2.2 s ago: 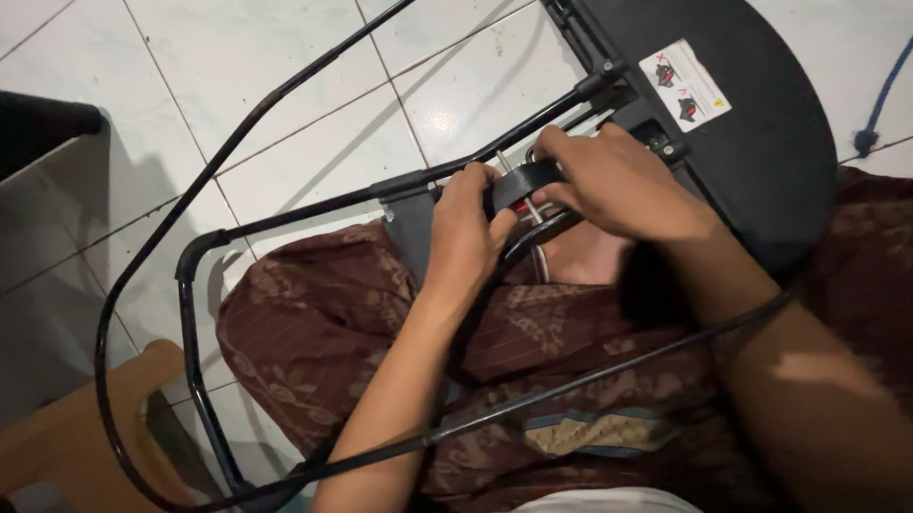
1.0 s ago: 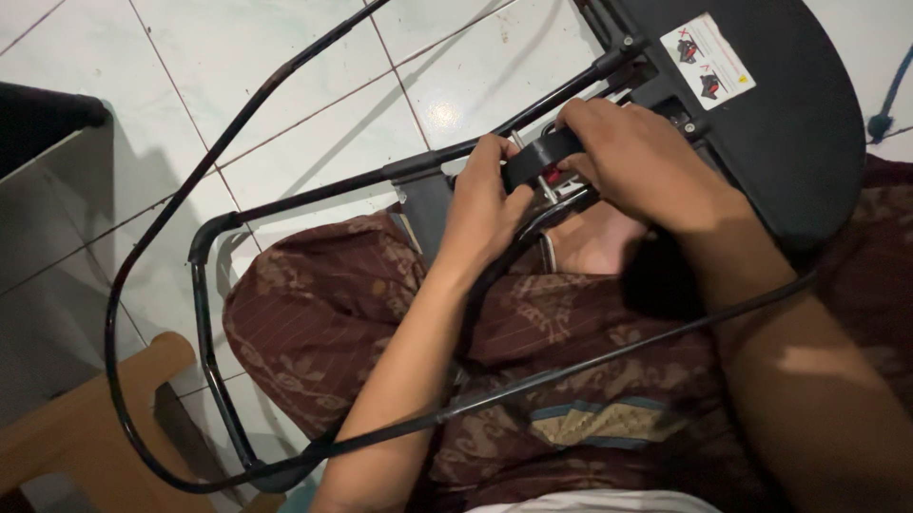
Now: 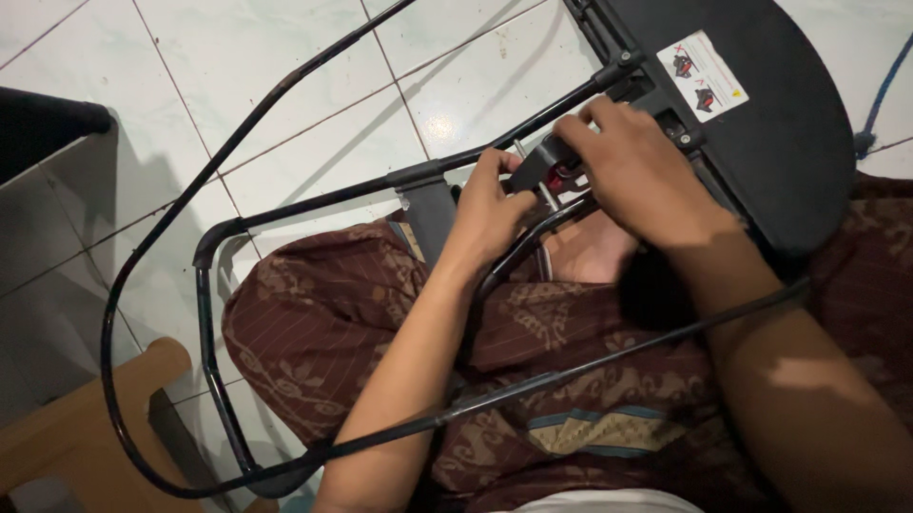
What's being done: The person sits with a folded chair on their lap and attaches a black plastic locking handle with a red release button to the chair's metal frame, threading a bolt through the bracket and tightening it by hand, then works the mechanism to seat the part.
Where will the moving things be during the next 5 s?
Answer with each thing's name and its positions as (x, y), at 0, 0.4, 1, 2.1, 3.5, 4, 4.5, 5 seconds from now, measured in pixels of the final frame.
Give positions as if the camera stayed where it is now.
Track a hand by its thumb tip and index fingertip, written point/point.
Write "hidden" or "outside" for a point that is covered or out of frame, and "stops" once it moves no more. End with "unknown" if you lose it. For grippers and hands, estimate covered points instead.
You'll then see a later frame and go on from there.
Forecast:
black plastic locking handle with red button: (546, 162) (562, 152) (557, 154) (542, 166) (546, 151) (576, 157) (573, 157) (590, 123)
black folded chair with metal frame: (429, 214) (429, 213) (428, 217) (428, 225) (444, 219) (458, 216) (449, 221) (431, 226)
left hand: (531, 196)/(518, 169) (542, 191)/(533, 157) (542, 184)/(524, 151) (542, 186)/(514, 162) (556, 173)/(529, 141) (568, 169)/(552, 145) (543, 176)/(529, 141) (556, 174)/(534, 132)
right hand: (585, 156)/(559, 124) (594, 159)/(572, 115) (571, 195)/(557, 107) (555, 190)/(524, 146) (562, 179)/(532, 110) (606, 171)/(564, 130) (598, 178)/(567, 123) (591, 162)/(619, 66)

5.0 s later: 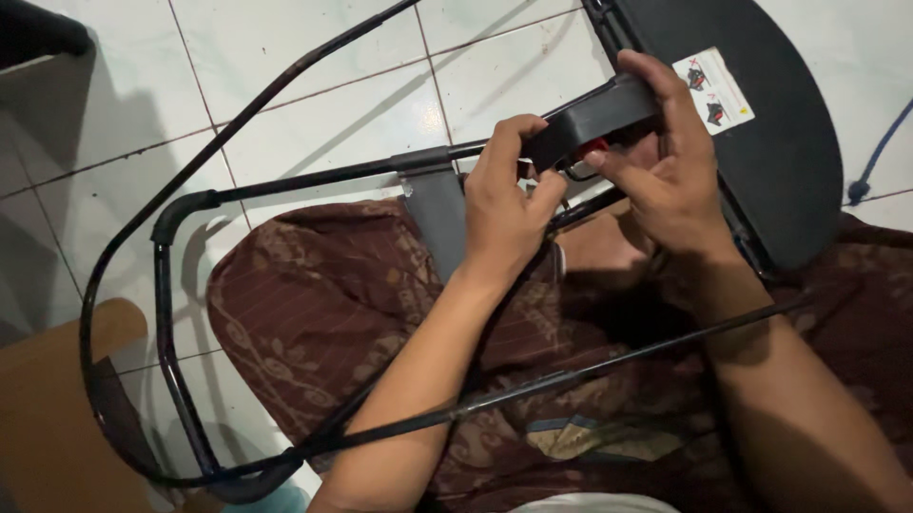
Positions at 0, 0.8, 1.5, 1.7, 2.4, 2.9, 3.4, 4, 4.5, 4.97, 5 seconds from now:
black plastic locking handle with red button: (592, 123) (603, 120) (599, 144) (597, 145) (592, 140) (587, 133) (594, 134) (575, 139) (569, 130) (551, 132) (555, 132)
left hand: (553, 168)/(538, 124) (571, 159)/(545, 116) (543, 140)/(549, 154) (544, 140)/(547, 158) (571, 160)/(548, 134) (555, 155)/(540, 123) (549, 155)/(534, 107) (536, 174)/(536, 134) (536, 157)/(528, 117) (566, 163)/(531, 112) (565, 163)/(531, 116)
right hand: (589, 160)/(627, 70) (594, 151)/(639, 52) (652, 120)/(615, 116) (652, 121)/(615, 114) (653, 107)/(613, 109) (648, 103)/(610, 98) (632, 139)/(642, 71) (619, 146)/(605, 86) (599, 158)/(605, 112) (605, 153)/(620, 118) (614, 142)/(636, 99)

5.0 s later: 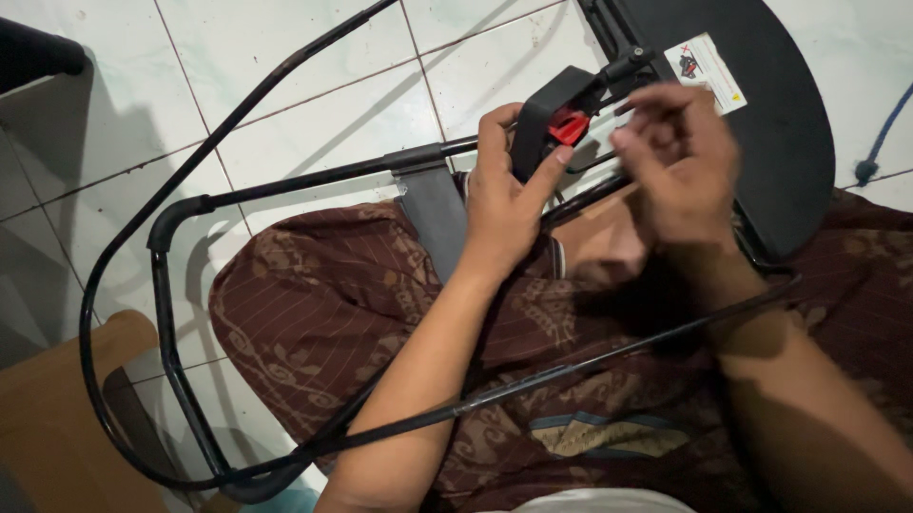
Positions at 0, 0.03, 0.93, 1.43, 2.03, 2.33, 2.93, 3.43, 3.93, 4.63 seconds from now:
black plastic locking handle with red button: (553, 120) (557, 120) (564, 117) (564, 117) (564, 118) (560, 125) (567, 124) (574, 119) (556, 121) (546, 129)
left hand: (569, 150)/(532, 100) (569, 151)/(532, 104) (531, 160)/(512, 86) (521, 157)/(513, 83) (525, 158)/(522, 91) (553, 158)/(526, 120) (560, 154)/(539, 115) (559, 170)/(526, 105) (527, 158)/(516, 115) (510, 168)/(502, 128)
right hand: (609, 139)/(624, 101) (619, 126)/(640, 81) (621, 112)/(611, 83) (620, 111)/(612, 81) (615, 114)/(607, 80) (609, 118)/(602, 81) (610, 124)/(617, 72) (622, 112)/(640, 74) (599, 126)/(614, 78) (590, 134)/(591, 88)

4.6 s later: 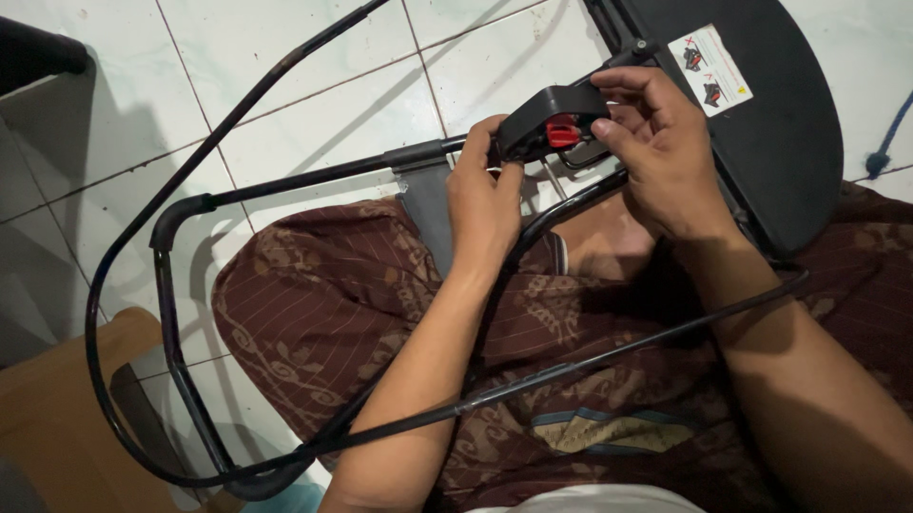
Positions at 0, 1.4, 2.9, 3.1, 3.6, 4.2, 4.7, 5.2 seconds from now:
black plastic locking handle with red button: (551, 123) (577, 118) (571, 110) (569, 109) (565, 106) (554, 107) (544, 108) (526, 119)
left hand: (515, 163)/(507, 121) (556, 142)/(548, 93) (538, 143)/(525, 95) (536, 142)/(524, 93) (533, 138)/(520, 90) (524, 132)/(506, 86) (513, 130)/(498, 82) (496, 133)/(485, 90)
right hand: (596, 127)/(597, 80) (560, 178)/(557, 133) (599, 117)/(580, 101) (598, 114)/(579, 101) (606, 107)/(577, 98) (619, 97)/(574, 92) (627, 93)/(603, 71) (577, 165)/(571, 158)

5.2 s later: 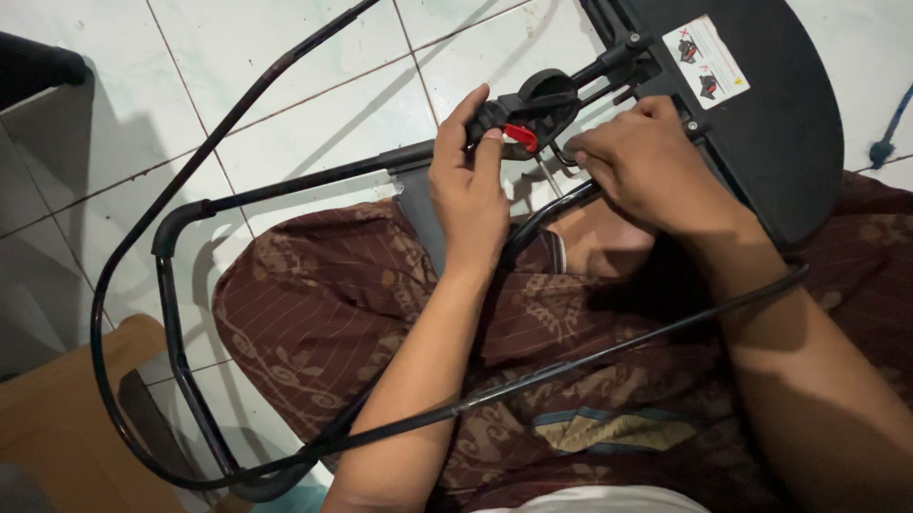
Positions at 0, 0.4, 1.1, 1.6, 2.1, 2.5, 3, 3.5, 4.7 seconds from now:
black plastic locking handle with red button: (525, 117) (523, 118) (527, 120) (533, 122) (538, 122) (546, 123) (571, 123) (578, 128) (557, 117)
left hand: (495, 132)/(483, 90) (492, 133)/(483, 93) (497, 138)/(489, 94) (500, 137)/(494, 92) (507, 143)/(503, 96) (521, 143)/(510, 91) (540, 144)/(528, 105) (551, 147)/(535, 105) (522, 129)/(509, 87)
right hand: (577, 161)/(571, 155) (574, 170)/(571, 158) (573, 170)/(567, 157) (591, 150)/(581, 150) (594, 120)/(590, 84) (592, 117)/(593, 85) (587, 129)/(595, 85) (586, 138)/(582, 95) (589, 146)/(592, 93)

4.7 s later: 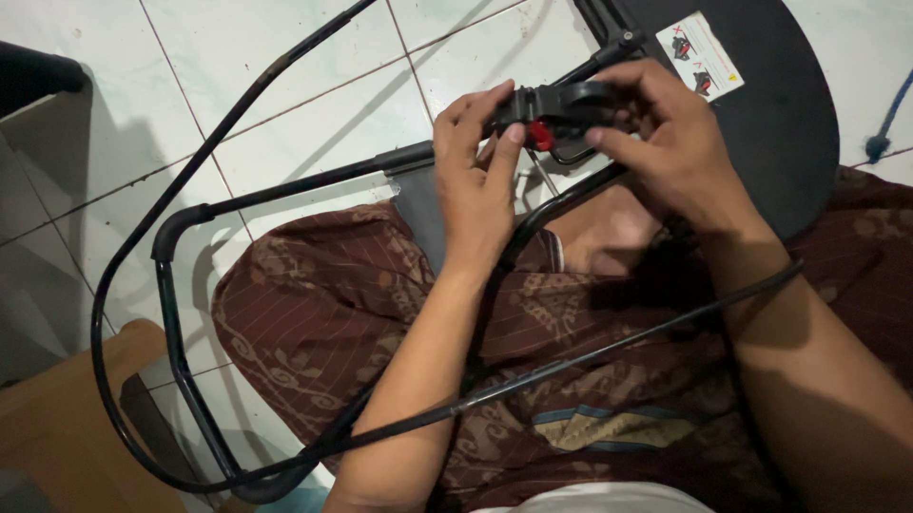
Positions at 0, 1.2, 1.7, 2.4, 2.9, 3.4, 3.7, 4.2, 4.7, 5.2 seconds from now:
black plastic locking handle with red button: (555, 114) (552, 125) (554, 118) (554, 114) (510, 112) (506, 120) (505, 123) (508, 120) (505, 114) (498, 117)
left hand: (520, 127)/(507, 85) (485, 120)/(533, 103) (476, 111)/(511, 105) (509, 130)/(511, 107) (476, 133)/(476, 113) (470, 137)/(472, 118) (464, 139)/(470, 119) (467, 140)/(472, 121) (465, 137)/(469, 119) (459, 140)/(463, 120)
right hand: (589, 142)/(590, 89) (587, 140)/(587, 84) (597, 120)/(602, 73) (603, 106)/(599, 65) (604, 104)/(593, 66) (602, 106)/(589, 71) (598, 108)/(583, 76) (594, 107)/(578, 79) stops

